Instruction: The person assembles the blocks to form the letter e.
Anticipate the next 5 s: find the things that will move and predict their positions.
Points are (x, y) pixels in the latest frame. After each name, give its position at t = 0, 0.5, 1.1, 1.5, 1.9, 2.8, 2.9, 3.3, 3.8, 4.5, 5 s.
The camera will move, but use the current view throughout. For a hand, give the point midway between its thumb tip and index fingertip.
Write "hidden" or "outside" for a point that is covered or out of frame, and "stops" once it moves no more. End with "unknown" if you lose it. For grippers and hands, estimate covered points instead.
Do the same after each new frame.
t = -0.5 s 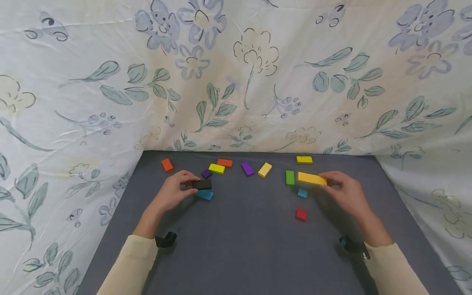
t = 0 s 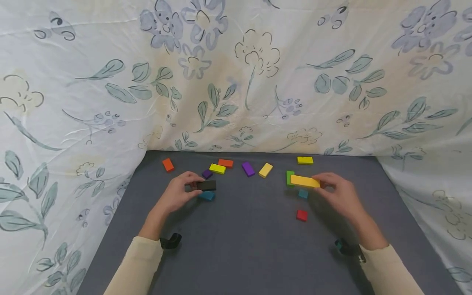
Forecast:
black rectangular block: (206, 186) (214, 187) (220, 188) (224, 189) (228, 192) (237, 195) (238, 195) (241, 197) (244, 199) (248, 203) (248, 206)
long yellow block: (305, 181) (301, 185) (292, 186) (288, 188) (287, 189) (279, 192) (278, 192) (277, 196) (273, 200) (272, 203) (271, 207)
left hand: (205, 187) (212, 189) (218, 190) (222, 191) (226, 194) (235, 197) (236, 197) (239, 199) (242, 201) (246, 205) (247, 208)
right hand: (317, 185) (312, 187) (304, 190) (300, 191) (299, 191) (289, 195) (289, 195) (286, 197) (283, 201) (281, 204) (281, 208)

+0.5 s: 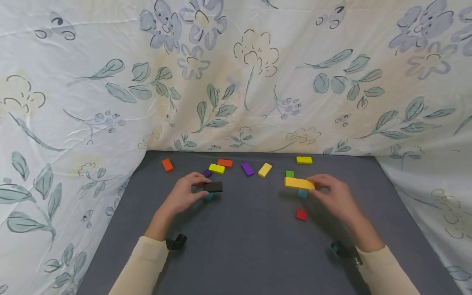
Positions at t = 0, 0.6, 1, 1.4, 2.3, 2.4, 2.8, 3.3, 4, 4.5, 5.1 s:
black rectangular block: (213, 187) (220, 187) (224, 189) (228, 191) (236, 194) (237, 195) (241, 197) (243, 199) (247, 202) stops
long yellow block: (299, 184) (290, 184) (287, 186) (286, 188) (278, 190) (277, 190) (275, 195) (272, 199) (270, 202) (270, 206) (270, 206)
left hand: (211, 189) (218, 190) (221, 191) (226, 194) (235, 197) (236, 197) (239, 199) (241, 200) (245, 205) stops
right hand: (311, 187) (303, 190) (299, 190) (298, 190) (288, 194) (288, 194) (285, 197) (282, 201) (280, 204) (280, 208) (280, 208)

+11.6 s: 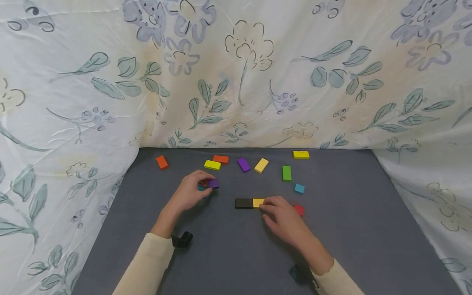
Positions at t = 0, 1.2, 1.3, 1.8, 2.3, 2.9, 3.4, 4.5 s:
small purple block: (214, 184) (222, 191) (222, 192) (226, 196) (228, 200) (229, 203) stops
left hand: (215, 186) (223, 193) (224, 194) (227, 197) (229, 202) (230, 204) stops

